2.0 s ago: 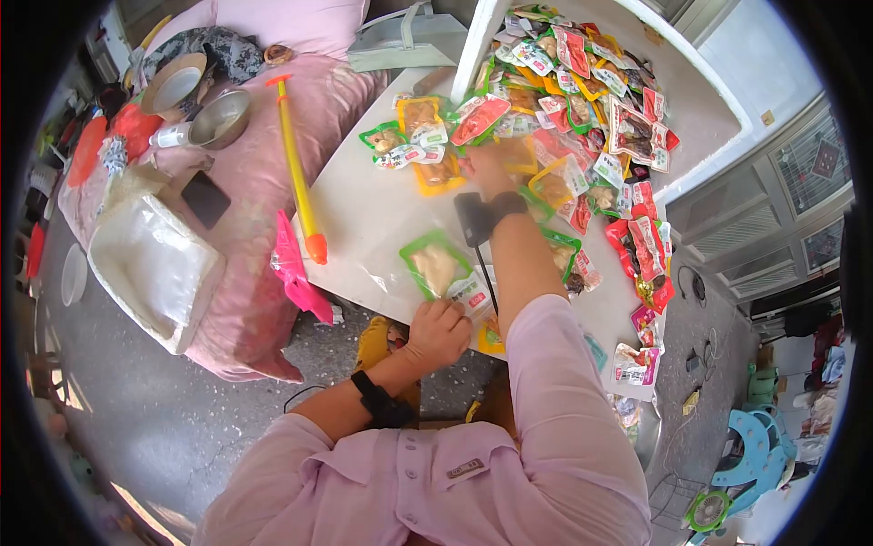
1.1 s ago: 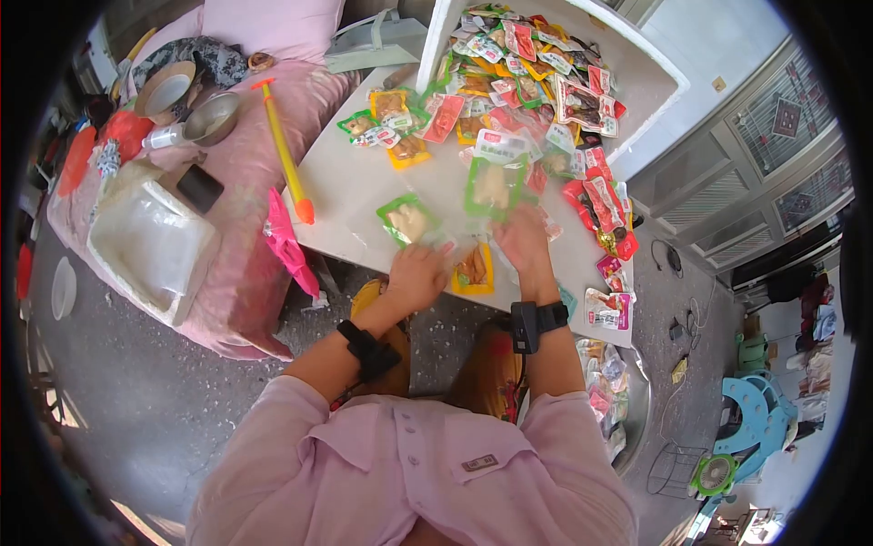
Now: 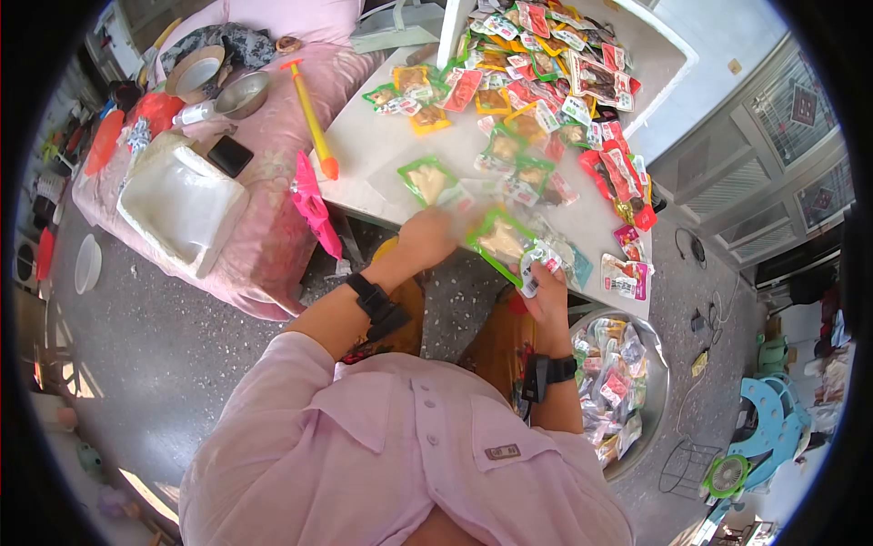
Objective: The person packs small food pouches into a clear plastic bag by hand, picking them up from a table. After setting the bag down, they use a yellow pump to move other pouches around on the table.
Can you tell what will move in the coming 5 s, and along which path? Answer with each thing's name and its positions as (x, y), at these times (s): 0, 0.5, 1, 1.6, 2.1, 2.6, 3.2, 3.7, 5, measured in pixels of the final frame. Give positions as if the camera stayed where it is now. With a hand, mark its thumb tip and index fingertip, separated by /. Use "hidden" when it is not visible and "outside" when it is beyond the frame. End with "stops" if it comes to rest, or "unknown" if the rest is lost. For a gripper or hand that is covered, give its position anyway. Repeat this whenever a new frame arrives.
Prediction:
clear plastic zip bag: (423, 184) (425, 185) (425, 194) (438, 214) (429, 191) (434, 191) (439, 194) (436, 191) (450, 170)
green pouch with pale food: (432, 183) (432, 181) (414, 201) (416, 199) (418, 198) (424, 199) (428, 204) (423, 201) (430, 187)
green pouch with pale food: (513, 248) (496, 238) (435, 189) (439, 200) (440, 163) (446, 162) (450, 166) (448, 166) (460, 155)
yellow pouch with brown food: (428, 119) (428, 119) (428, 119) (428, 119) (433, 122) (439, 148) (452, 162) stops
yellow pouch with brown food: (412, 82) (412, 82) (412, 82) (412, 82) (411, 77) (413, 111) (417, 119) (424, 131) (424, 131)
small green snack pouch: (385, 98) (385, 98) (385, 98) (385, 98) (382, 94) (383, 99) (383, 99) (383, 95) (391, 125)
green snack pouch with white label: hidden hidden hidden hidden hidden (443, 108) (461, 137) (445, 137) (445, 137)
red snack pouch: (462, 90) (462, 90) (462, 90) (462, 90) (462, 90) (462, 90) (460, 104) (471, 119) (471, 119)
left hand: (459, 240)/(454, 224) (451, 224)/(445, 222) (456, 227)/(451, 227) (441, 178)/(438, 166) (440, 112)/(435, 88) (447, 140)/(442, 118) (482, 122)/(474, 119) (417, 105)/(406, 92) (462, 62)/(460, 60)
right hand: (536, 263)/(535, 248) (512, 245)/(509, 231) (471, 221)/(470, 218) (490, 214)/(489, 210) (472, 217)/(485, 204) stops

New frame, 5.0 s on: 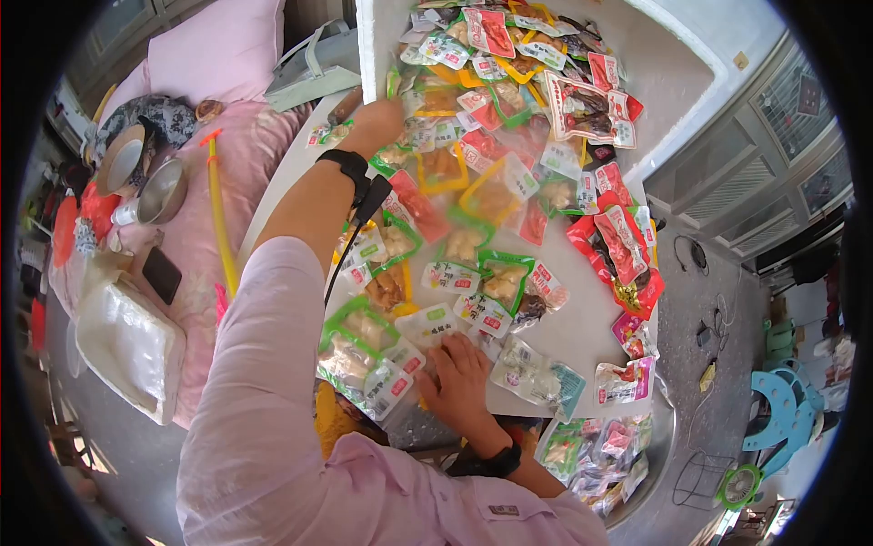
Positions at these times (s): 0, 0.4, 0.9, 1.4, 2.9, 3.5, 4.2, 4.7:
clear plastic zip bag: (371, 358) (361, 385) (348, 449) (348, 449) (353, 378) (354, 385) (361, 381) (341, 451)
green pouch with pale food: (355, 369) (349, 382) (343, 413) (343, 413) (327, 402) (320, 418) (321, 424) hidden
green pouch with pale food: (378, 347) (367, 381) (345, 500) (345, 500) (352, 393) (338, 406) hidden hidden
green pouch with pale food: hidden (398, 109) (415, 333) (427, 500) (429, 419) (370, 392) (363, 389) (340, 455)
left hand: (395, 115)/(393, 111) (369, 106)/(372, 101) (351, 358)/(347, 343) (394, 474)/(401, 467) (394, 410)/(387, 404) (391, 438)/(385, 435) (362, 445)/(364, 443) (285, 477)/(286, 465)
right hand: (423, 374)/(435, 354) (425, 378)/(435, 356) (482, 380)/(476, 360) (487, 483)/(463, 469) (460, 425)/(459, 401) (402, 417)/(397, 394) (426, 429)/(426, 416) (388, 508)/(401, 462)

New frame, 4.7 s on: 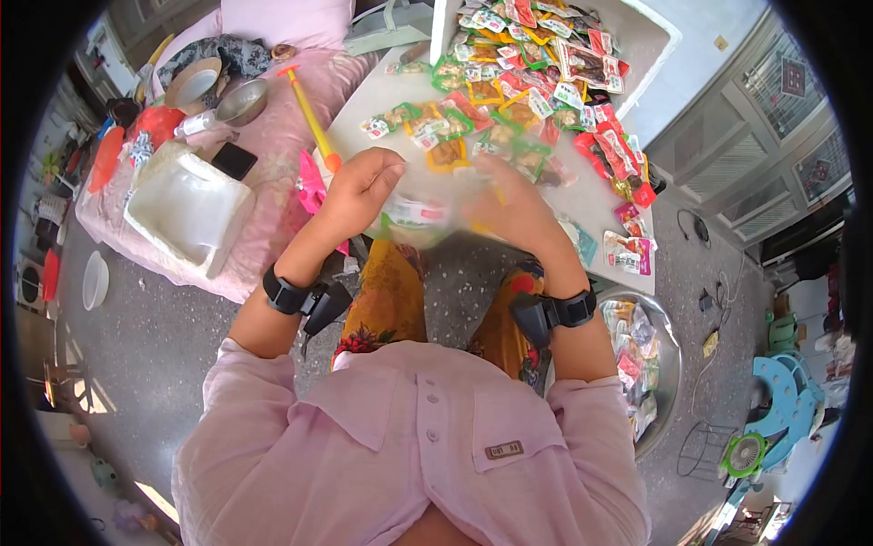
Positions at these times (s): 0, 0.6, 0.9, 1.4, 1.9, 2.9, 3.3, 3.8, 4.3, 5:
clear plastic zip bag: (420, 212) (517, 282) (621, 333) (593, 375) (586, 362) hidden hidden hidden hidden hidden
green pouch with pale food: (417, 218) (521, 290) (626, 335) (598, 375) (583, 356) stops
clear plastic zip bag: hidden hidden hidden hidden hidden hidden hidden hidden (197, 204) (338, 176)
left hand: (398, 170)/(398, 168) (423, 249)/(426, 238) (409, 278)/(415, 266) (413, 276)/(417, 265) (421, 274)/(424, 263) (333, 144)/(316, 134) (332, 147)/(316, 140) (221, 194)/(210, 182) (205, 222)/(203, 225) (348, 195)/(348, 195)
right hand: (469, 206)/(483, 161) (559, 288)/(562, 288) (641, 347)/(640, 349) (629, 389)/(626, 392) (660, 351)/(658, 352) (559, 238)/(564, 225) (543, 234)/(547, 221) (545, 233)/(549, 221) (545, 234)/(551, 222) (521, 230)/(530, 217)

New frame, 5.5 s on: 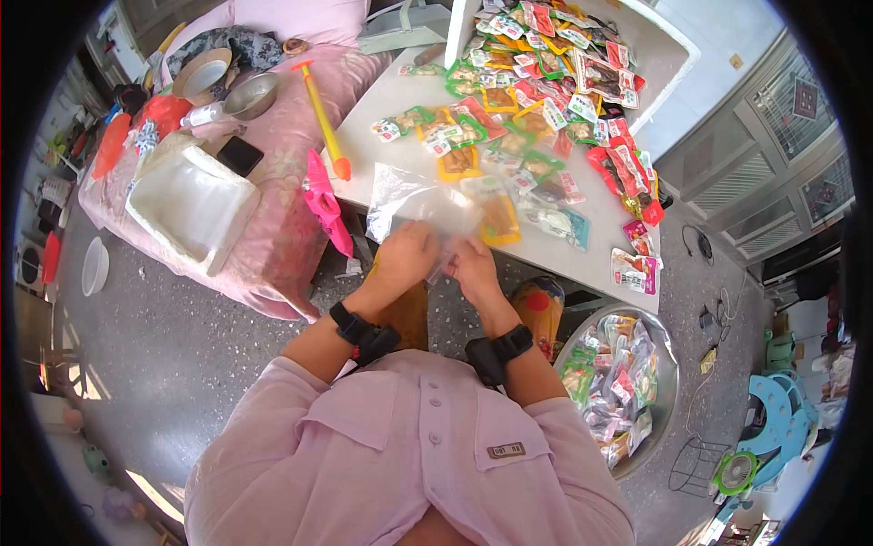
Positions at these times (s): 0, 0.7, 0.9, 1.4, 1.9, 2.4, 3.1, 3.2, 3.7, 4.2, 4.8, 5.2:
clear plastic zip bag: (420, 212) (407, 223) (408, 224) (402, 202) (409, 201) (411, 197) (408, 199) (408, 198) (407, 200) (402, 198) (393, 193) (392, 192)
yellow pouch with brown food: (494, 213) (494, 213) (494, 213) (494, 213) (480, 225) (474, 237) (507, 223) (507, 220) (479, 216) (421, 206) (403, 196) (401, 193)
left hand: (430, 238)/(427, 234) (445, 263)/(439, 258) (441, 259)/(436, 257) (421, 234)/(424, 214) (455, 224)/(456, 210) (461, 222)/(456, 217) (462, 221)/(458, 219) (463, 221)/(457, 220) (461, 223)/(469, 207) (458, 226)/(455, 224) (444, 217)/(443, 216) (444, 216)/(444, 214)
right hand: (457, 237)/(450, 240) (455, 251)/(450, 251) (456, 250)/(450, 253) (446, 236)/(443, 238) (482, 219)/(490, 216) (477, 223)/(481, 221) (516, 231)/(517, 220) (516, 229)/(519, 216) (502, 224)/(499, 222) (465, 226)/(463, 232) (480, 178)/(488, 176) (455, 163)/(475, 168)

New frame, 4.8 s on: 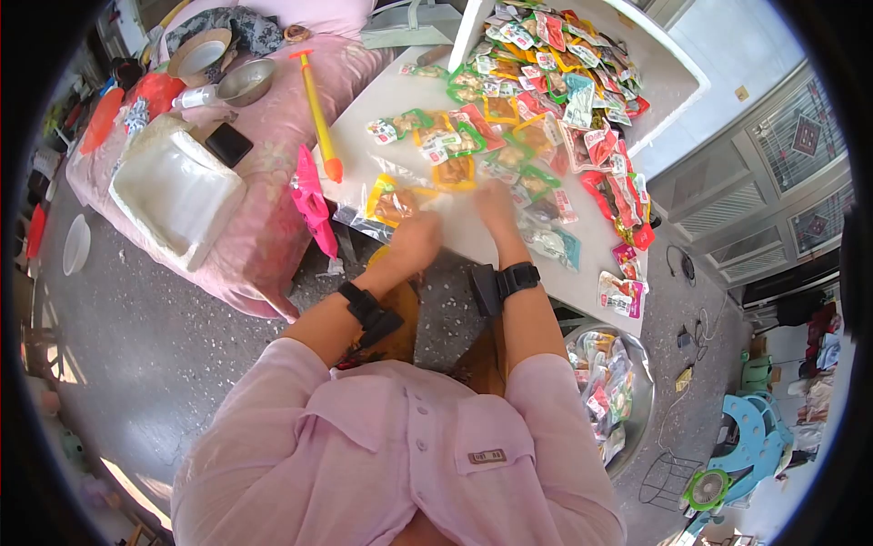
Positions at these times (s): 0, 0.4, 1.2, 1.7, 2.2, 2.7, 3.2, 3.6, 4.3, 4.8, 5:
clear plastic zip bag: (386, 201) (376, 195) (370, 195) (372, 201) (392, 209) (388, 217) (396, 220) (404, 204) (458, 196) (469, 197) (465, 200)
yellow pouch with brown food: (453, 172) (453, 172) (457, 172) (498, 170) (496, 215) (478, 223) (419, 222) (411, 209) (454, 200) stops
yellow pouch with brown food: (432, 131) (432, 131) (432, 131) (432, 131) (432, 131) (432, 131) (432, 131) (432, 131) (437, 130) (447, 141) (467, 148)
left hand: (437, 230)/(435, 228) (437, 229)/(437, 226) (438, 230)/(439, 224) (437, 228)/(436, 224) (438, 223)/(436, 221) (450, 228)/(449, 222) (453, 232)/(450, 231) (464, 222)/(464, 218) (438, 150)/(439, 141) (453, 127)/(452, 120) (466, 126)/(465, 129)
right hand: (476, 191)/(483, 189) (451, 173)/(471, 179) (447, 183)/(455, 169) (489, 186)/(495, 180) (484, 219)/(490, 206) (470, 231)/(467, 226) (462, 237)/(459, 237) (449, 215)/(439, 216) (488, 229)/(487, 222) (489, 227)/(489, 221) (515, 221)/(518, 215)

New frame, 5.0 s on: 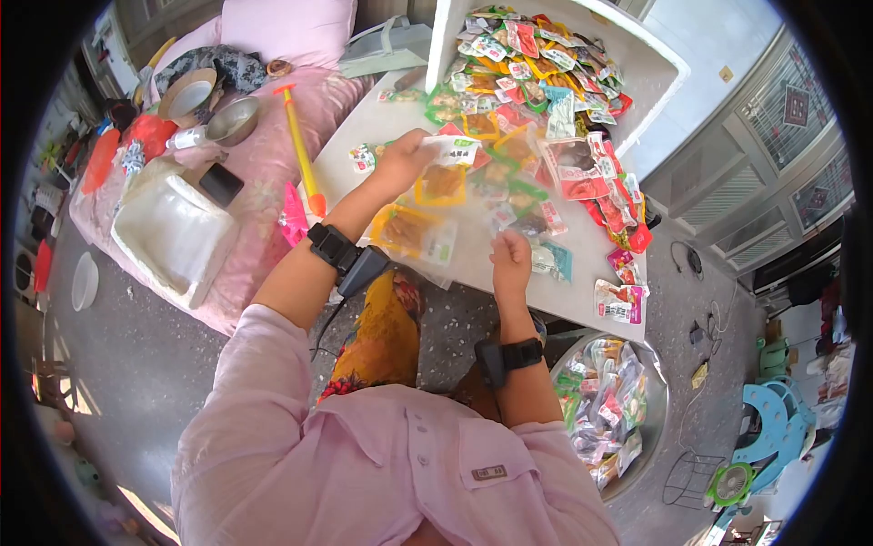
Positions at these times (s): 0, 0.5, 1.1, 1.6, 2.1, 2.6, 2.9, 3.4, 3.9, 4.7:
clear plastic zip bag: (416, 239) (416, 239) (401, 241) (397, 242) (396, 243) (395, 245) (404, 246) (395, 258) (418, 337) (488, 384)
yellow pouch with brown food: (416, 235) (416, 235) (406, 240) (399, 241) hidden hidden hidden hidden hidden hidden
yellow pouch with brown food: (445, 171) (463, 274) (502, 279) (487, 271) (425, 242) (410, 228) (414, 228) (406, 241) (452, 300) (454, 373)
left hand: (435, 150)/(435, 153) (492, 236)/(491, 230) (446, 271)/(441, 269) (449, 276)/(446, 273) (439, 283)/(435, 282) (429, 301)/(433, 282) (410, 291)/(418, 278) (389, 210)/(399, 207) (396, 245)/(402, 243) (437, 357)/(445, 349)
right hand: (497, 240)/(500, 233) (492, 264)/(488, 253) (523, 291)/(524, 280) (502, 280)/(502, 268) (459, 266)/(455, 265) (456, 259)/(455, 258) (473, 269)/(479, 255) (465, 238)/(467, 227) (491, 290)/(495, 282) (488, 383)/(489, 375)

